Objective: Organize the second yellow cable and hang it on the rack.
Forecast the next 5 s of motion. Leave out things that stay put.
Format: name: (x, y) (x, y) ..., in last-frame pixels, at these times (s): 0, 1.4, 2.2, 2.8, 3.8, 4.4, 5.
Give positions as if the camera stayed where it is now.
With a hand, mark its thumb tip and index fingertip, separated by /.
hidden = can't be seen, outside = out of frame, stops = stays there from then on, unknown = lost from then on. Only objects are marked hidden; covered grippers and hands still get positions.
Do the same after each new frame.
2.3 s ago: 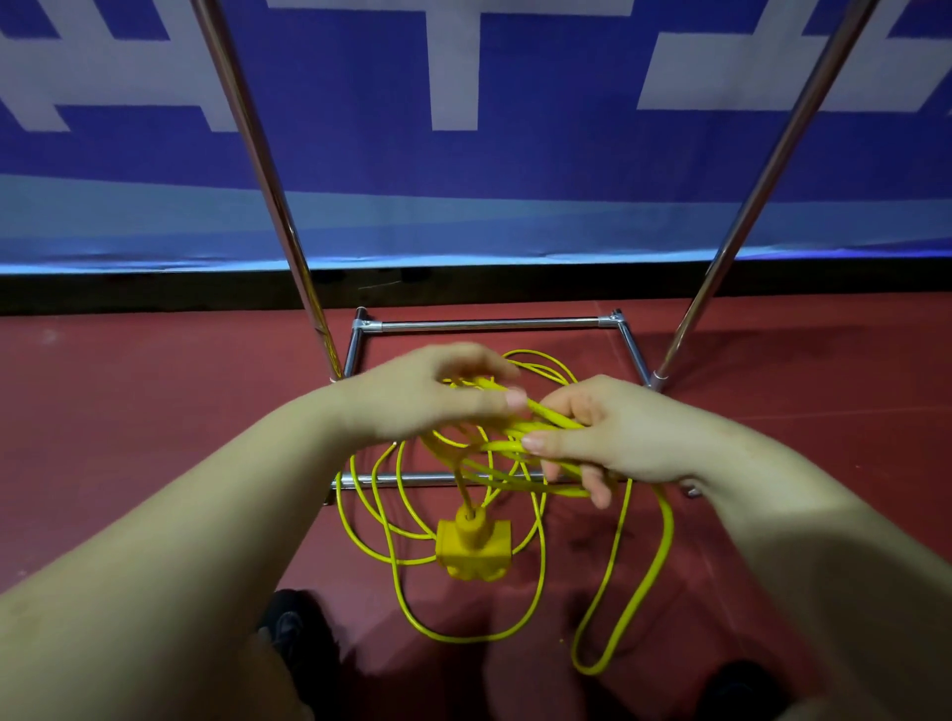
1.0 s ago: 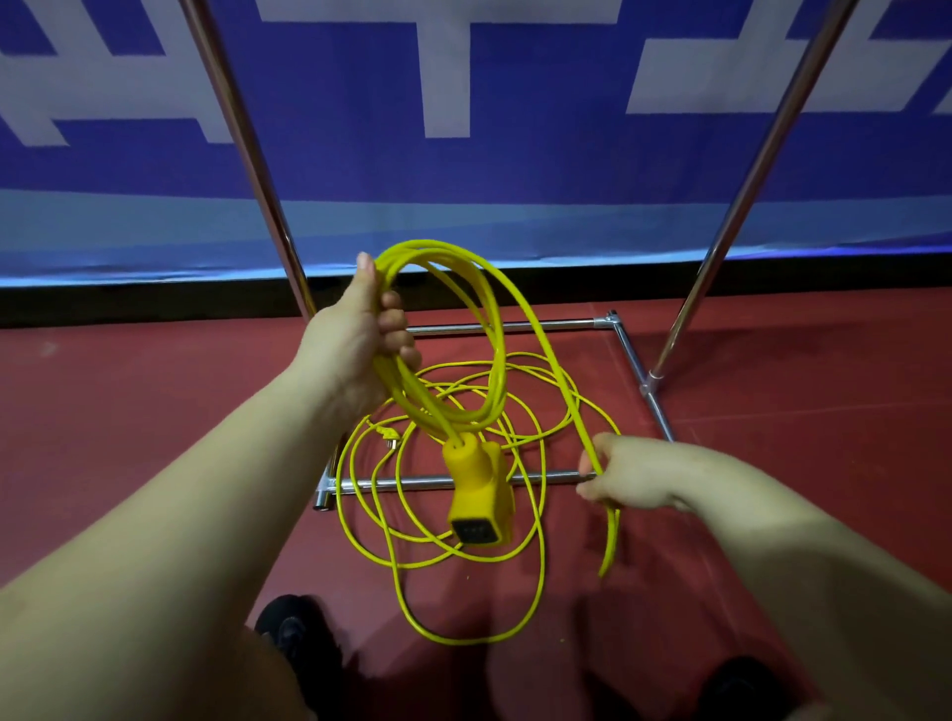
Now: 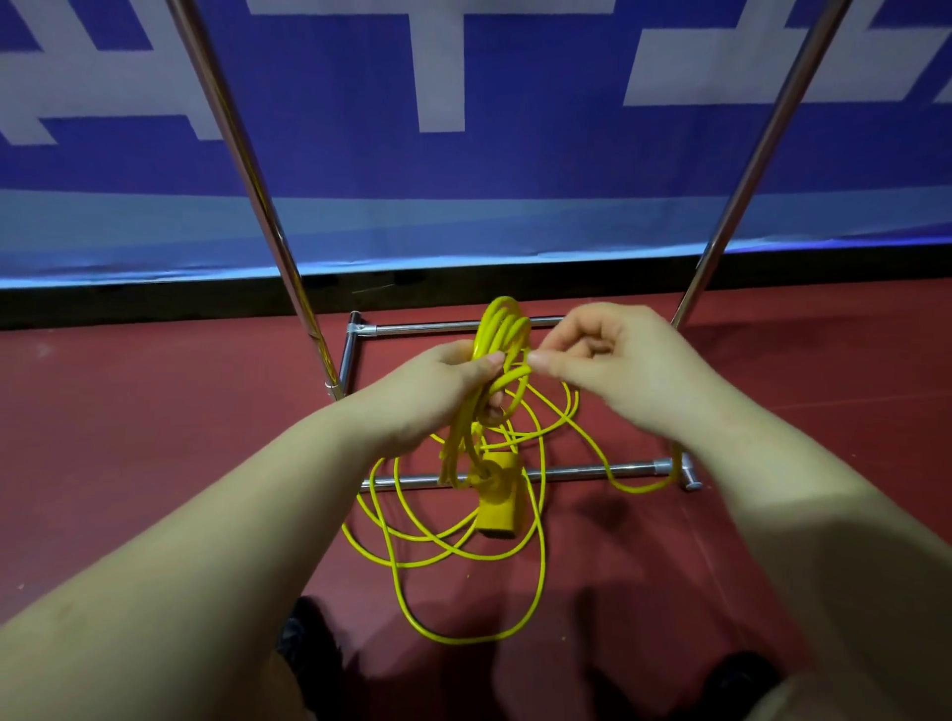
yellow extension cable: (476, 416) (494, 451) (440, 427) (482, 447) (468, 424) (424, 416) (424, 441)
left hand: (501, 349)/(511, 372) (543, 387)/(545, 417) (466, 320)/(459, 343) (533, 377)/(536, 393) (485, 328)/(493, 338) (414, 303)/(418, 312) (472, 405)/(433, 421)
right hand: (521, 350)/(538, 362) (526, 400)/(573, 373) (574, 373)/(573, 379) (595, 320)/(598, 326) (474, 419)/(508, 410) (538, 447)/(535, 432) (598, 323)/(584, 328)

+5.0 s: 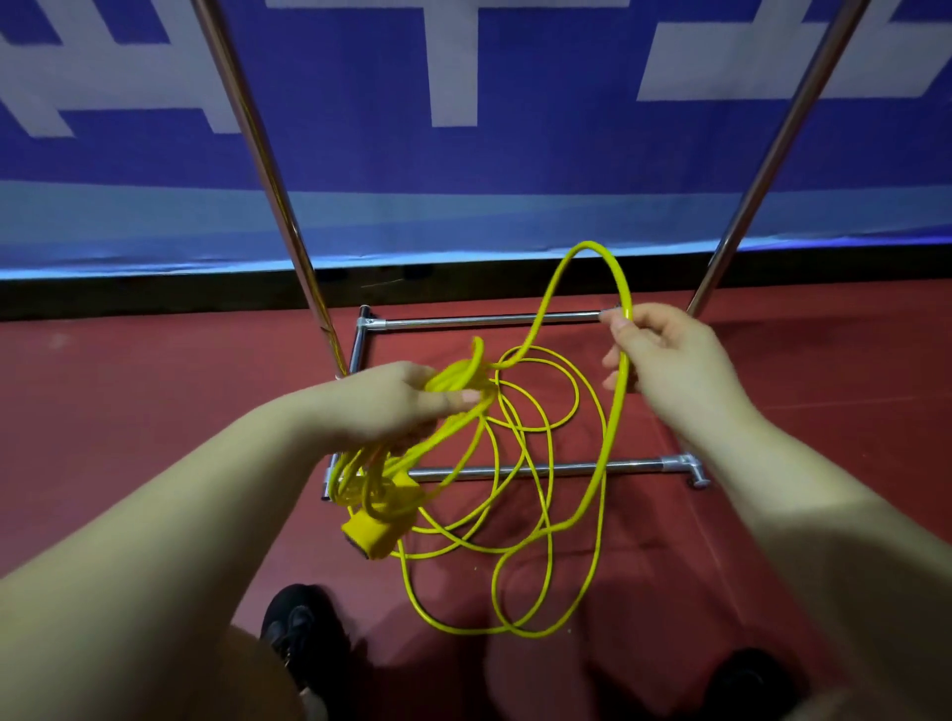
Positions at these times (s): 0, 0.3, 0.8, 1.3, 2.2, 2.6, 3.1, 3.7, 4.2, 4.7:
yellow extension cable: (439, 431) (476, 474) (522, 481) (517, 459) (498, 414) (454, 430) (506, 432) (499, 423) (484, 416) (423, 394)
left hand: (487, 396)/(448, 411) (534, 447)/(496, 452) (540, 430)/(512, 435) (545, 378)/(466, 345) (461, 314)/(469, 322) (452, 297)/(455, 315) (532, 356)/(540, 377) (506, 317)/(512, 341) (453, 285)/(457, 308) (405, 268)/(404, 287)
right hand: (613, 316)/(599, 321) (543, 371)/(521, 361) (530, 393)/(543, 446) (549, 377)/(544, 411) (541, 345)/(533, 374) (606, 334)/(589, 343) (592, 336)/(590, 345) (587, 324)/(569, 369) (497, 407)/(516, 447) (593, 418)/(601, 425)

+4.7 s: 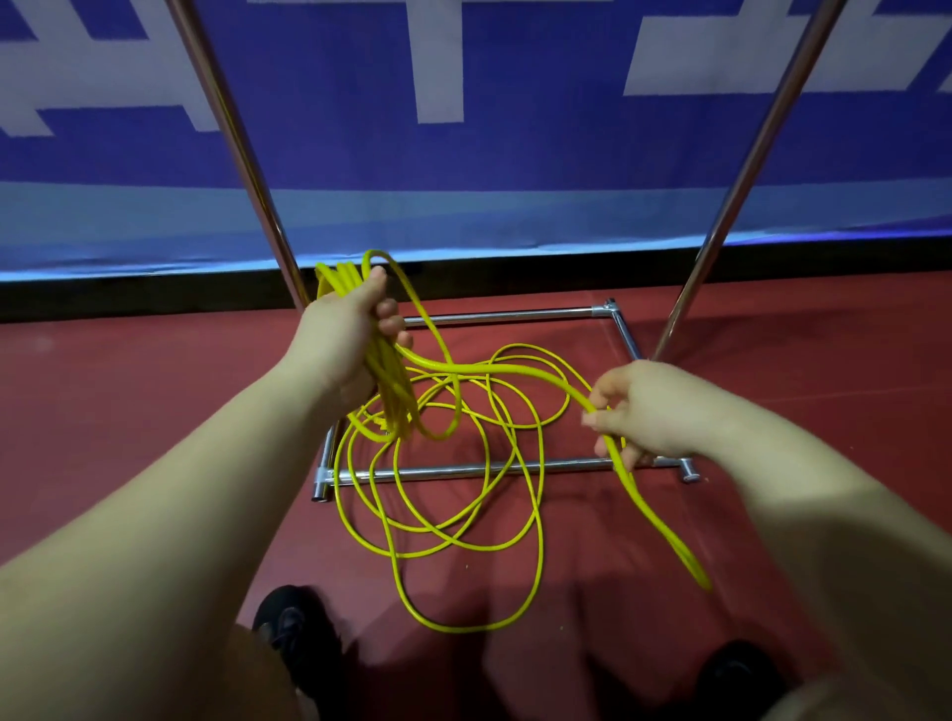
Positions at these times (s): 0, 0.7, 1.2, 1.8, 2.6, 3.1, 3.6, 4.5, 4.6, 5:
yellow extension cable: (405, 394) (422, 400) (463, 412) (506, 413) (494, 441) (504, 444) (467, 419) (398, 386) (415, 393) (494, 413)
left hand: (384, 267)/(384, 286) (444, 301)/(435, 325) (436, 298)/(442, 306) (474, 310)/(487, 391) (499, 416)/(475, 403) (505, 370)/(467, 388) (451, 293)/(440, 324) (427, 289)/(426, 299) (445, 302)/(445, 313) (508, 339)/(507, 356)
right hand: (577, 415)/(585, 422) (577, 353)/(572, 374) (510, 422)/(540, 411) (516, 399)/(528, 411) (543, 392)/(554, 409) (560, 367)/(563, 380) (577, 416)/(582, 425) (541, 368)/(545, 373) (509, 384)/(515, 389) (535, 315)/(558, 357)

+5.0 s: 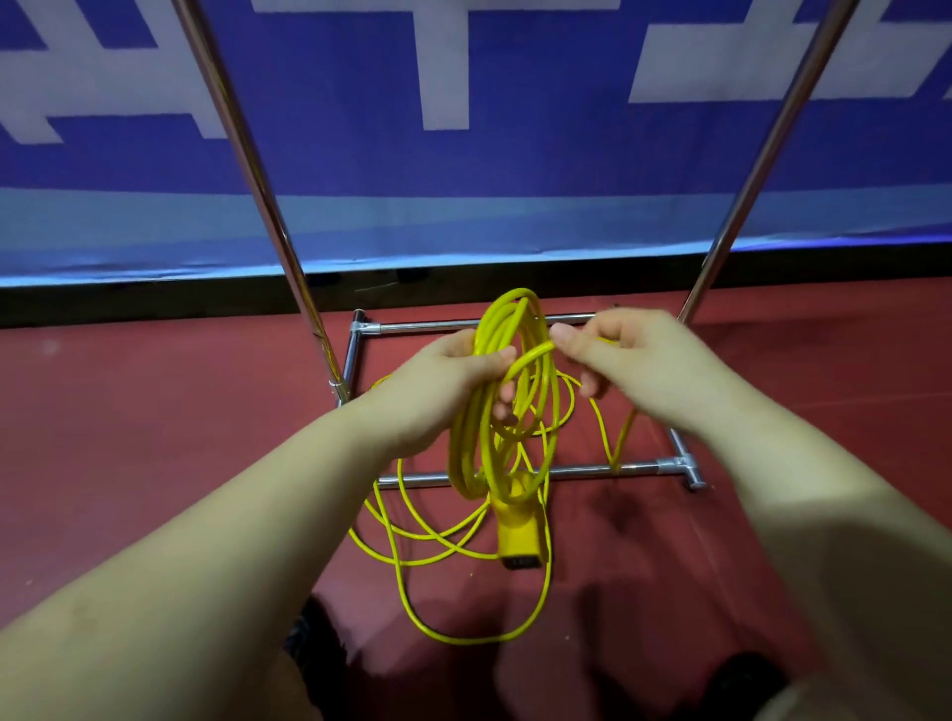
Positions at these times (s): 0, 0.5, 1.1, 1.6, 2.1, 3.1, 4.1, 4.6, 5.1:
yellow extension cable: (503, 424) (481, 433) (457, 403) (486, 452) (469, 416) (496, 393) (427, 417) (465, 413) (491, 413)
left hand: (517, 349)/(516, 367) (514, 369)/(510, 391) (461, 313)/(457, 325) (517, 368)/(510, 393) (472, 311)/(450, 336) (519, 341)/(513, 339) (470, 338)/(434, 360) (508, 341)/(508, 361) (513, 315)/(502, 351)
right hand: (545, 326)/(567, 368) (571, 312)/(588, 316) (586, 322)/(598, 330) (543, 358)/(567, 350) (586, 451)/(593, 460) (570, 302)/(563, 322) (630, 339)/(626, 343) (552, 348)/(552, 389) (560, 344)/(583, 370)

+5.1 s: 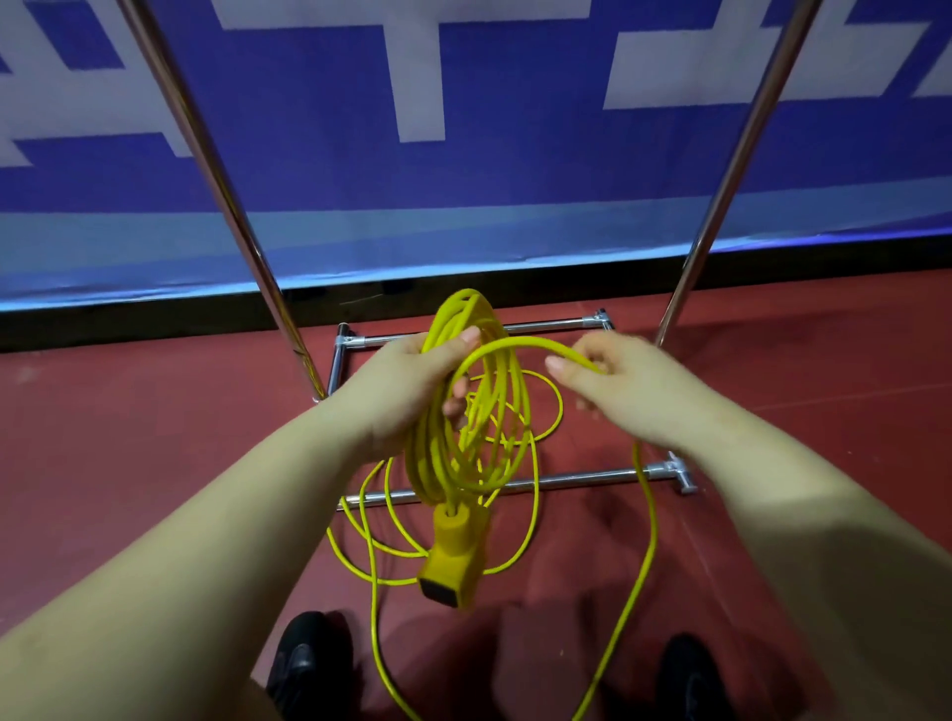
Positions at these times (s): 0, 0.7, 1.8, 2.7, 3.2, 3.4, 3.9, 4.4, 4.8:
yellow extension cable: (464, 431) (479, 460) (449, 428) (407, 407) (386, 428) (392, 423) (482, 451) (471, 430) (455, 433)
left hand: (483, 330)/(472, 368) (513, 370)/(499, 414) (484, 360)/(485, 368) (406, 313)/(413, 323) (416, 335)/(409, 360) (418, 331)/(417, 343) (511, 358)/(509, 396) (490, 329)/(474, 367) (486, 335)/(467, 378)
right hand: (532, 358)/(558, 383) (522, 371)/(518, 363) (565, 332)/(567, 338) (462, 432)/(469, 425) (564, 351)/(584, 361) (536, 434)/(558, 441) (524, 332)/(549, 365) (525, 376)/(532, 396) (568, 320)/(571, 317)

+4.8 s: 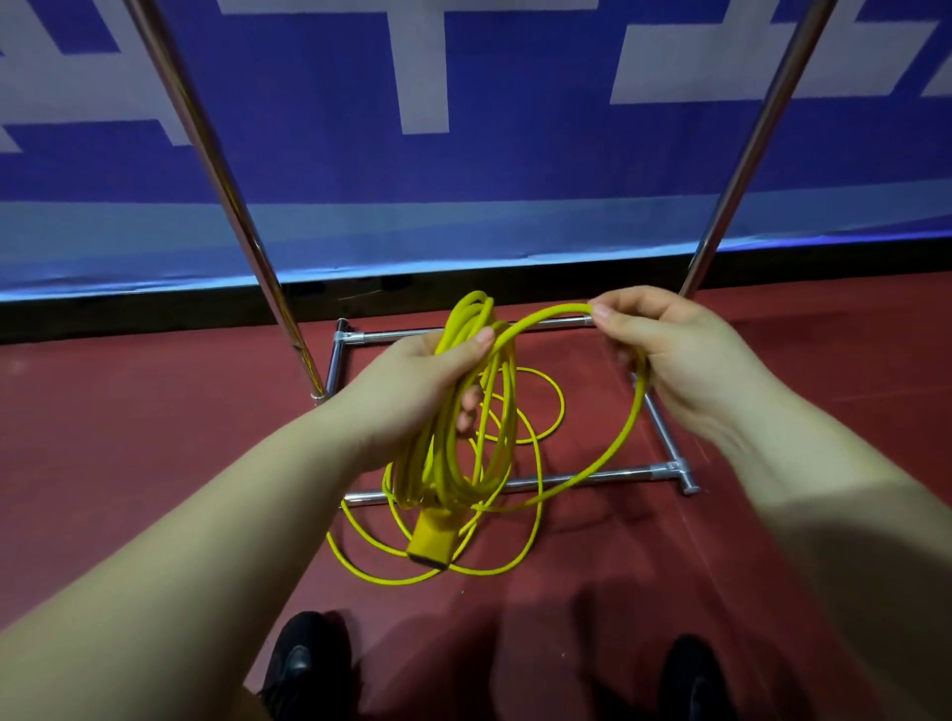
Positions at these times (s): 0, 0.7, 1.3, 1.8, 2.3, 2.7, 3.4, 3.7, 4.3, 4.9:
yellow extension cable: (464, 431) (475, 424) (417, 408) (489, 429) (437, 400) (404, 395) (414, 412) (477, 439) (489, 445) (488, 451)
left hand: (497, 330)/(477, 374) (503, 343)/(468, 368) (453, 338)/(435, 354) (529, 397)/(527, 400) (447, 324)/(460, 325) (390, 296)/(397, 307) (456, 330)/(452, 338) (513, 378)/(497, 395) (529, 401)/(535, 407) (532, 400)/(527, 405)
right hand: (582, 315)/(586, 313) (528, 401)/(561, 423) (562, 344)/(552, 347) (601, 265)/(594, 283) (469, 451)/(487, 429) (521, 369)/(538, 359) (503, 374)/(523, 421) (535, 334)/(563, 380) (568, 332)/(576, 336) (525, 390)/(557, 349)

